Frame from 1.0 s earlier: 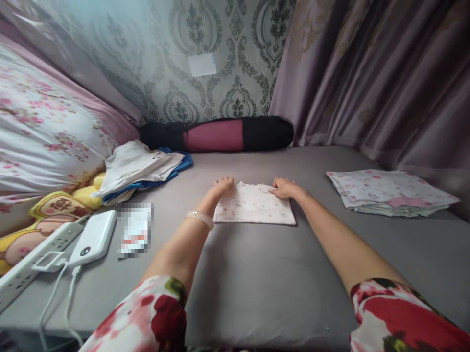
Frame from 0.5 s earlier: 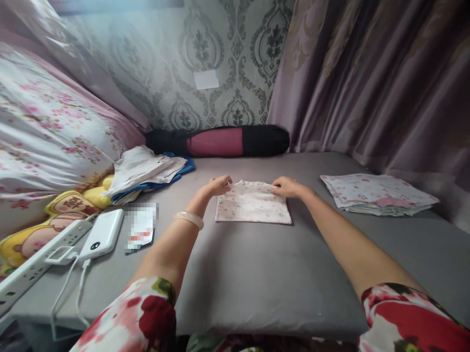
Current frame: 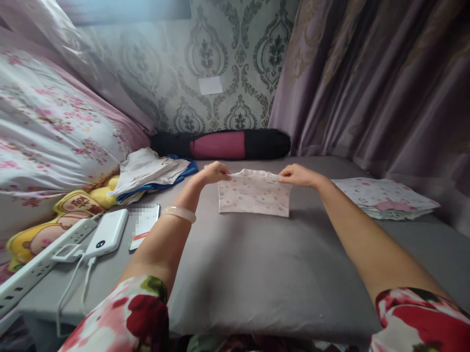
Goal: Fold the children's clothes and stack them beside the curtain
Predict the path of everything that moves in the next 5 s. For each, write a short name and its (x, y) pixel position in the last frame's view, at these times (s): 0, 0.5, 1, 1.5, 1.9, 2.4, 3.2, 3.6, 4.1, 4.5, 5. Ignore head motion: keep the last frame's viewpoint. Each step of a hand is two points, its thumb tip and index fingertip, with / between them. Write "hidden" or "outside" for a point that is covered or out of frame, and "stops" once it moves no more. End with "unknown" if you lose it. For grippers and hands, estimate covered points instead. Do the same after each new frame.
folded pale pink printed baby top: (254, 193) (254, 181) (252, 196) (253, 201) stops
left hand: (230, 179)/(229, 178) (229, 175)/(230, 176) (227, 202)/(229, 203) (224, 211)/(229, 213) (248, 197)/(251, 191) (253, 198)/(251, 191) (252, 196)/(252, 190) (248, 193)/(242, 188) (244, 192)/(238, 188) (242, 193)/(236, 188) (237, 193)/(232, 189)
right hand: (279, 181)/(277, 183) (279, 177)/(276, 178) (280, 203)/(276, 204) (284, 215)/(276, 215) (260, 197)/(255, 190) (255, 200)/(252, 191) (255, 198)/(252, 189) (258, 196)/(259, 189) (262, 195)/(265, 188) (263, 196)/(266, 189) (269, 196)/(273, 189)

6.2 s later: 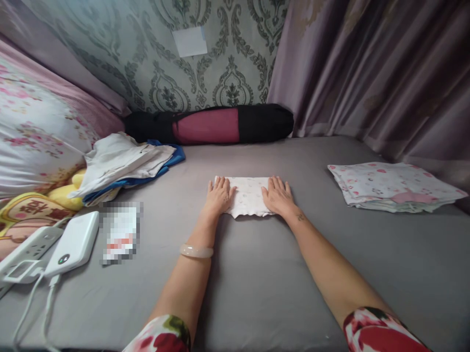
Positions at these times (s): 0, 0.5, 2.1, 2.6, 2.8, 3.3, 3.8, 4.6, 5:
left hand: (235, 188)/(229, 180) (240, 189)/(237, 181) (195, 176)/(196, 175) (193, 176)/(193, 175) (193, 176)/(193, 174) (188, 176)/(188, 175) unknown
right hand: (264, 188)/(270, 179) (259, 187)/(264, 178) (231, 190)/(237, 181) (219, 191)/(225, 180) (219, 191)/(225, 180) (208, 189)/(213, 179) (220, 187)/(224, 177) (238, 188)/(239, 179) (247, 190)/(250, 180)

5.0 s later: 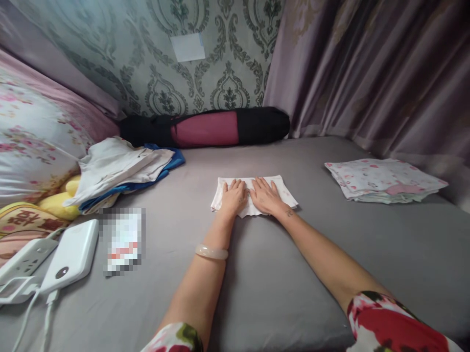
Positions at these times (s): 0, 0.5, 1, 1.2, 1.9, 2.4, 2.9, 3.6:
folded pale pink printed baby top: (252, 195) (252, 195) (252, 195) (252, 195) (255, 194) (257, 194) (257, 194) (314, 176)
left hand: (246, 190)/(246, 184) (245, 190)/(245, 185) (244, 190)/(243, 186) (238, 188)/(239, 183) (221, 186)/(216, 191) (222, 187)/(219, 191) (222, 191)/(220, 194) (282, 168)/(277, 172)
right hand: (252, 190)/(253, 181) (257, 187)/(259, 179) (263, 187)/(268, 180) (269, 182)/(271, 178) (283, 180)/(284, 189) (282, 186)/(287, 192) (284, 193)/(283, 194) (331, 174)/(330, 174)

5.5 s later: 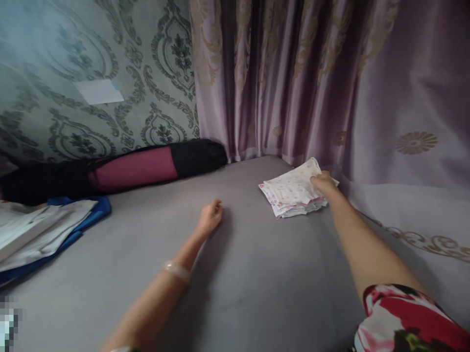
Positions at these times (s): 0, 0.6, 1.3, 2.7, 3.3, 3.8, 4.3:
folded pale pink printed baby top: (295, 185) (289, 189) (282, 200) stops
plain white long-sleeved child's shirt: (33, 230) (33, 230) (33, 230) (33, 230) (33, 230) (33, 230) outside
left hand: (220, 208)/(223, 203) (179, 229)/(177, 221) (178, 228)/(178, 220) (178, 227)/(176, 221) (177, 228)/(176, 222) (136, 234)/(143, 230) outside
right hand: (311, 180)/(316, 175) (310, 178)/(313, 181) (281, 179)/(287, 178) unknown

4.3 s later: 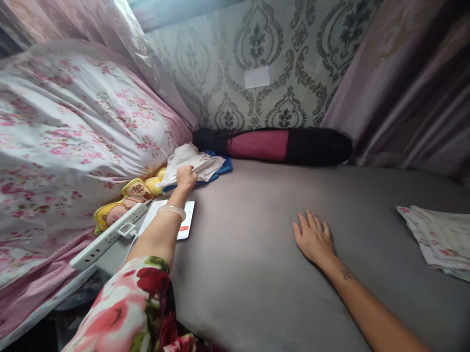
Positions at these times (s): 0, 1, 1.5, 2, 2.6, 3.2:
plain white long-sleeved child's shirt: (191, 161) (198, 164) (220, 163) (267, 186) (279, 195) (296, 198)
left hand: (194, 174)/(195, 170) (190, 156)/(187, 156) (233, 138)/(231, 135) (287, 161)/(289, 155) (308, 179)/(318, 172) (272, 165)/(270, 162)
right hand: (296, 225)/(301, 215) (296, 225)/(300, 215) (296, 225)/(300, 215) (300, 225)/(294, 215) (278, 202)/(277, 194) (349, 189)/(337, 185)

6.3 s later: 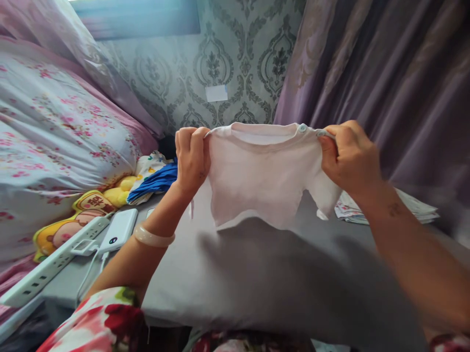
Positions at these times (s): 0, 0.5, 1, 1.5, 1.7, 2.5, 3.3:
plain white long-sleeved child's shirt: (258, 176) (253, 212) (253, 222) (253, 227) (253, 222) (252, 217) (250, 216)
left hand: (209, 138)/(211, 133) (217, 158)/(220, 160) (231, 182)/(228, 182) (234, 184)/(231, 184) (233, 181)/(231, 182) (217, 186)/(212, 193) (208, 232)/(213, 217)
right hand: (324, 138)/(320, 134) (293, 160)/(290, 161) (277, 184)/(275, 184) (275, 186)/(273, 188) (274, 183)/(271, 185) (294, 187)/(289, 195) (302, 194)/(302, 198)

